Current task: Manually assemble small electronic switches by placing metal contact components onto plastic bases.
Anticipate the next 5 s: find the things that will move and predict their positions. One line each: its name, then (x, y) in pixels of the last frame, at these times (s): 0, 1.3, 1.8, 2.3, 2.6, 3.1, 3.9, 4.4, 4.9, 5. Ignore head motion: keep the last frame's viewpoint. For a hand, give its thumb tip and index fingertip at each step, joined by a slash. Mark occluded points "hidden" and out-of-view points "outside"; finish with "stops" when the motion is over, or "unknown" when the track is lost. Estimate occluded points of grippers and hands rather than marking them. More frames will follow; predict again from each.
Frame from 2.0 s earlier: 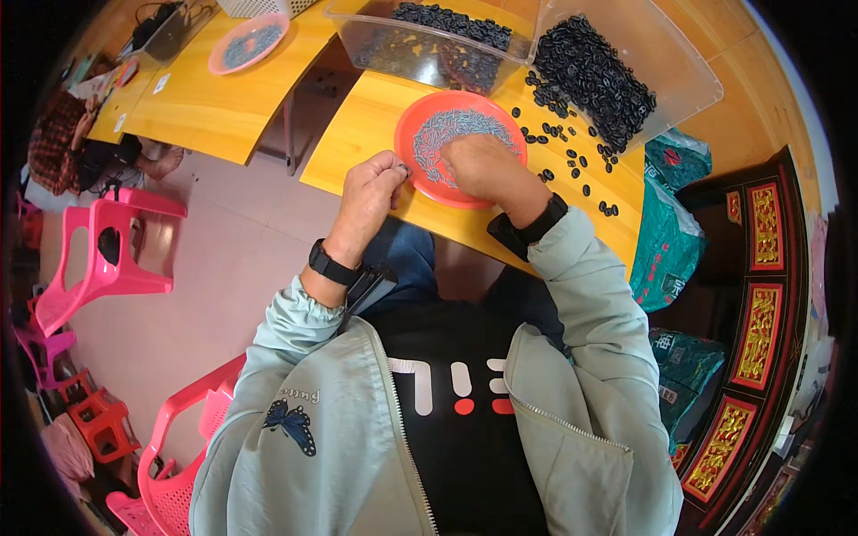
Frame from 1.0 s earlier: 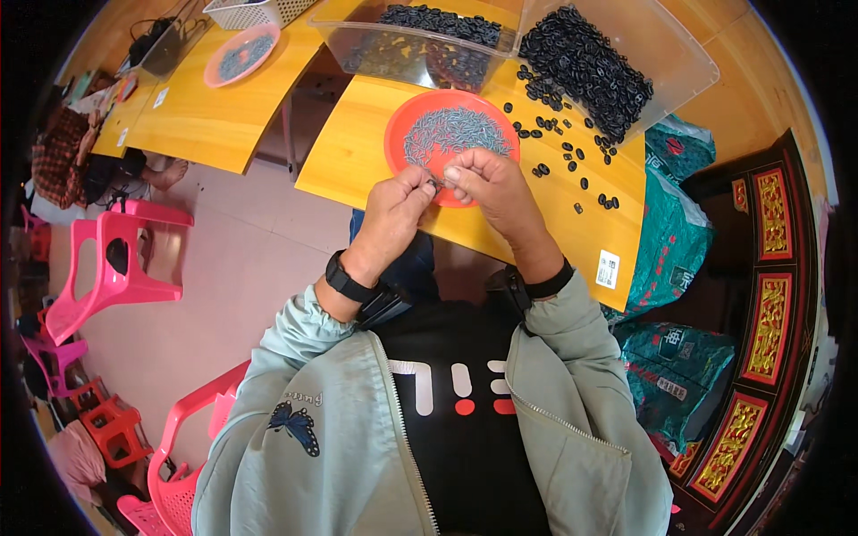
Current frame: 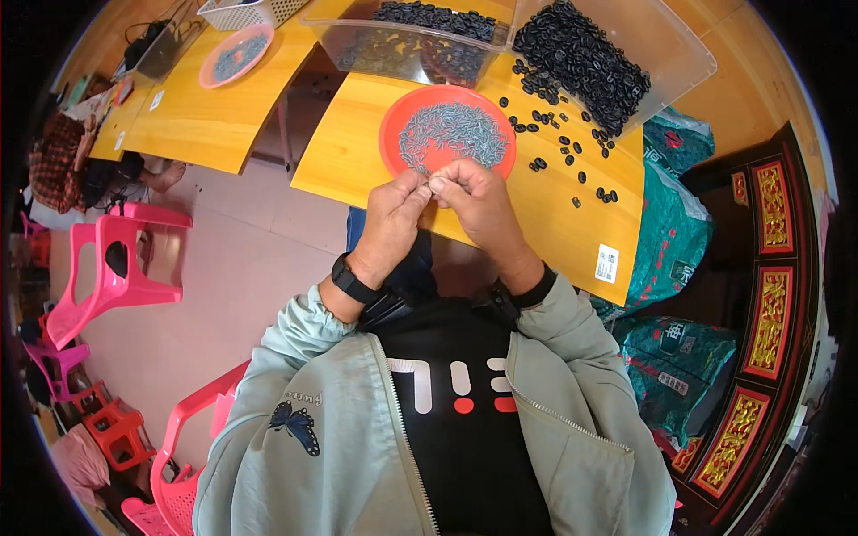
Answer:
black oval plastic switch base: (540, 162) (544, 163) (497, 162) (443, 183) (443, 186) (453, 184) (458, 181) (441, 189) (450, 181) (448, 183)
tiny metal spring: hidden (421, 170) (426, 172) (434, 178) (433, 178) (439, 181) (440, 183) stops
left hand: (426, 190)/(430, 200) (413, 179)/(414, 193) (416, 181)/(418, 192) (419, 177)/(426, 190) (417, 177)/(425, 189) (423, 184)/(433, 195) (426, 187)/(432, 198) (423, 186)/(429, 199) (432, 195)/(429, 208) (432, 195)/(429, 209)
right hand: (435, 185)/(435, 188) (546, 167)/(542, 160) (503, 163)/(493, 148) (453, 184)/(442, 172) (449, 191)/(441, 175) (458, 186)/(452, 178) (464, 181)/(454, 168) (451, 193)/(450, 184) (458, 183)/(450, 174) (457, 184)/(449, 175)

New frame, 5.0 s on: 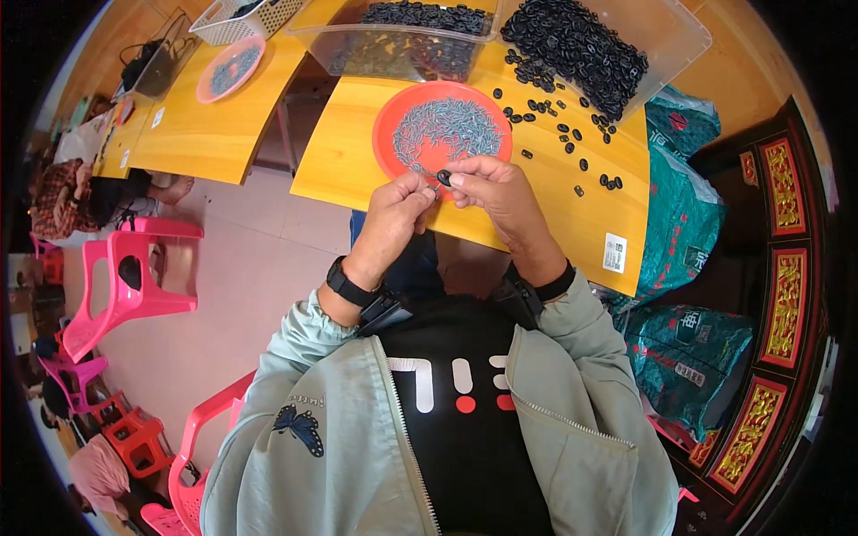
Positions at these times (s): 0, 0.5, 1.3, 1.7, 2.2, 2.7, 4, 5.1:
right hand: (456, 178)/(448, 169) (453, 181)/(446, 171) (448, 184)/(440, 179) (443, 191)/(437, 178) (447, 192)/(441, 177) (446, 196)/(442, 177) (453, 188)/(450, 179) (441, 200)/(442, 173)

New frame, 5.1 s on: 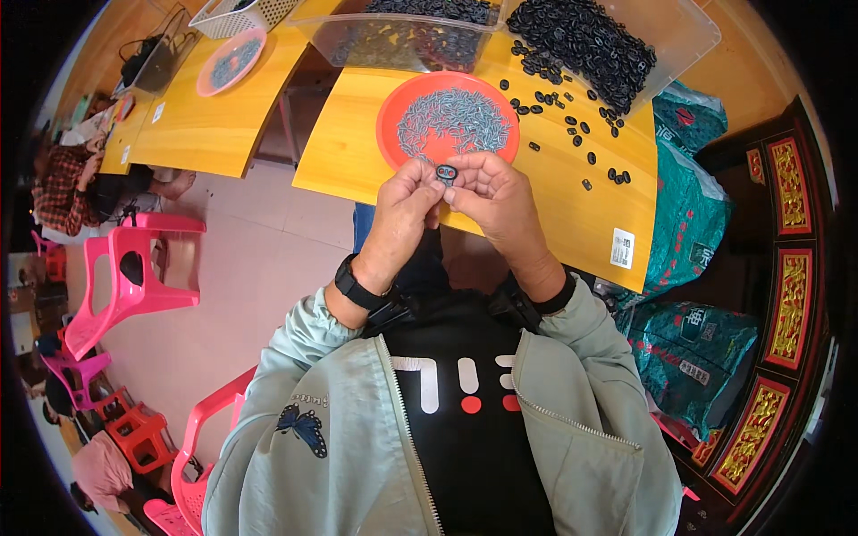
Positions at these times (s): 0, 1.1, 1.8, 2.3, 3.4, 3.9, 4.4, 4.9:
black oval plastic switch base: (446, 172) (449, 179) (448, 176) (452, 171) (454, 191) (474, 86) hidden hidden
left hand: (437, 183)/(437, 188) (439, 184)/(437, 193) (435, 181)/(434, 193) (443, 177)/(440, 184) (449, 197)/(446, 189) (441, 186)/(438, 185) (435, 186)/(431, 189) (433, 186)/(430, 190)
right hand: (448, 192)/(448, 165) (462, 182)/(455, 175) (456, 186)/(451, 172) (451, 191)/(454, 163) (459, 207)/(454, 186) (475, 102)/(471, 77) (536, 63)/(536, 58) (539, 132)/(541, 125)

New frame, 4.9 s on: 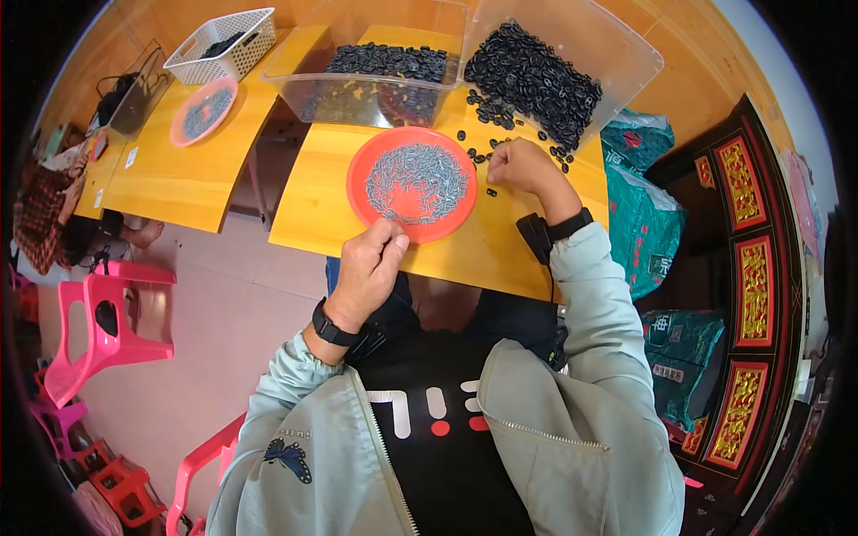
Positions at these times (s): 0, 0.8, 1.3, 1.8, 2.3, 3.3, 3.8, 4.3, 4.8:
small black plastic switch insert: (492, 192) (455, 186) (407, 225) (408, 233) (411, 237) (403, 240) (386, 232) (378, 231) (379, 230)
left hand: (403, 239)/(399, 243) (402, 241)/(400, 245) (404, 233)/(403, 239) (402, 234)/(404, 242) (403, 235)/(409, 246) (398, 238)/(402, 250) (384, 232)/(388, 243) (375, 230)/(380, 240) (375, 230)/(380, 240)
right hand: (494, 177)/(496, 169) (460, 192)/(454, 183) (417, 224)/(414, 219) (421, 224)/(408, 221) (417, 240)/(412, 237) (437, 227)/(438, 221) (482, 157)/(479, 157) (418, 186)/(416, 182) (425, 193)/(426, 195)

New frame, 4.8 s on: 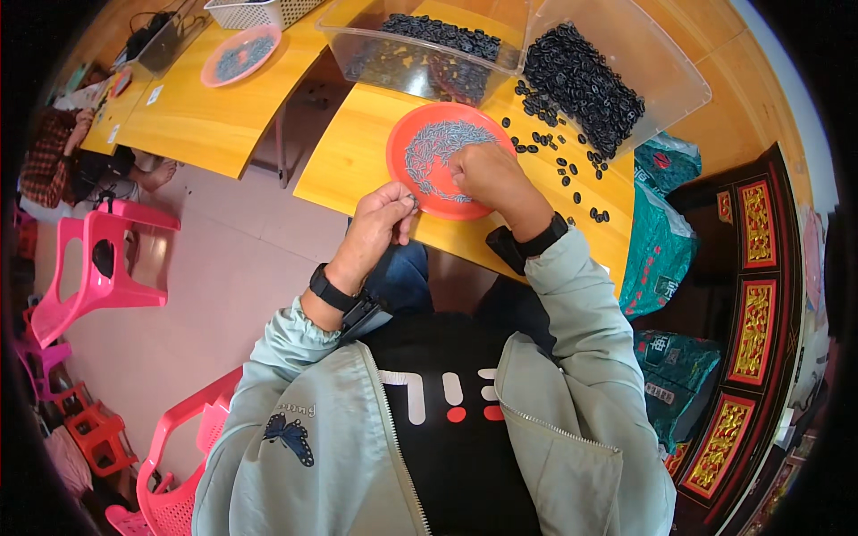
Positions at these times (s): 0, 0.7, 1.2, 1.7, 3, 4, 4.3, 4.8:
tiny metal spring: hidden hidden hidden hidden hidden (446, 166) (450, 168) (440, 187)
left hand: (409, 200)/(412, 210) (410, 201)/(414, 211) (410, 202)/(413, 212) (408, 201)/(414, 210) (405, 196)/(410, 207) (409, 200)/(414, 210) (411, 199)/(416, 209) (426, 202)/(426, 212)
right hand: (461, 172)/(461, 174) (444, 189)/(444, 187) (476, 166)/(474, 165) (454, 180)/(457, 177) (425, 181)/(422, 176) (455, 170)/(450, 165) (456, 171)/(452, 169) (454, 188)/(450, 190)

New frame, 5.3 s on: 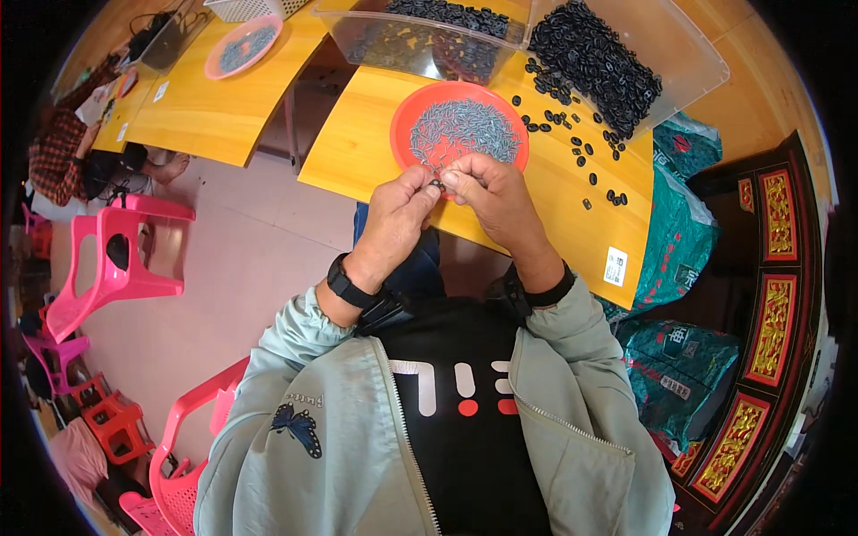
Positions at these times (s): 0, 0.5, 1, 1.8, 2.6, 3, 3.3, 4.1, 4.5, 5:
black oval plastic switch base: (593, 178) (593, 178) (593, 178) hidden (507, 164) (472, 166) (444, 175) (449, 171) (451, 174) (448, 179)
right hand: (449, 177)/(446, 182) (446, 183)/(447, 187) (440, 183)/(437, 188) (590, 178)/(595, 180) (514, 170)/(500, 148) (478, 167)/(470, 155) (458, 176)/(453, 171) (465, 174)/(460, 171) (462, 180)/(463, 173) (458, 187)/(455, 176)

